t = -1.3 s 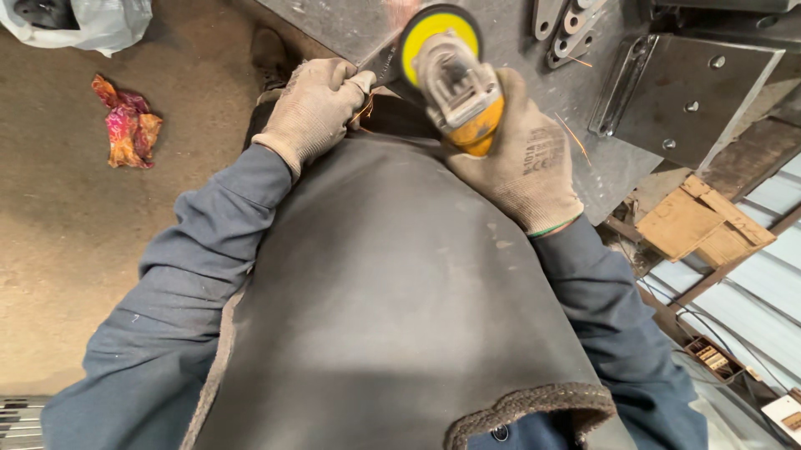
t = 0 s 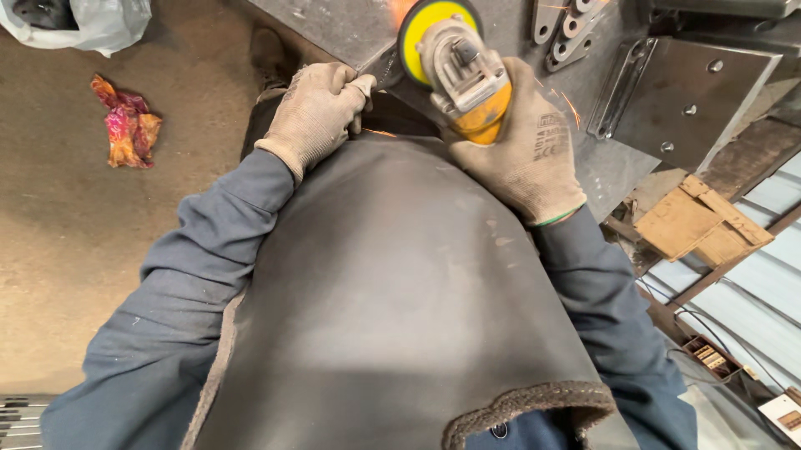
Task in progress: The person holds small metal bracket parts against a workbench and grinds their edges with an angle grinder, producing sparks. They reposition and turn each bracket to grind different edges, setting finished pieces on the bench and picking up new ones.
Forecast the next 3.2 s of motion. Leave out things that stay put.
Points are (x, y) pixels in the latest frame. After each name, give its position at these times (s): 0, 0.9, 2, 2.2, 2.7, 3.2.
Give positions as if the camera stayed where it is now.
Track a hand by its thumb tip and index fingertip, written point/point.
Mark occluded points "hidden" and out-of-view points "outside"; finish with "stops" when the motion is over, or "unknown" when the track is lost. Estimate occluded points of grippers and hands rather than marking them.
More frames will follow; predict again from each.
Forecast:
yellow and gray angle grinder: (458, 70) (458, 55) (460, 74) (445, 80) (471, 75) (451, 74)
right hand: (447, 127)/(495, 63) (444, 114)/(494, 42) (442, 128)/(494, 67) (439, 142)/(486, 71) (448, 128)/(508, 60) (445, 138)/(491, 63)

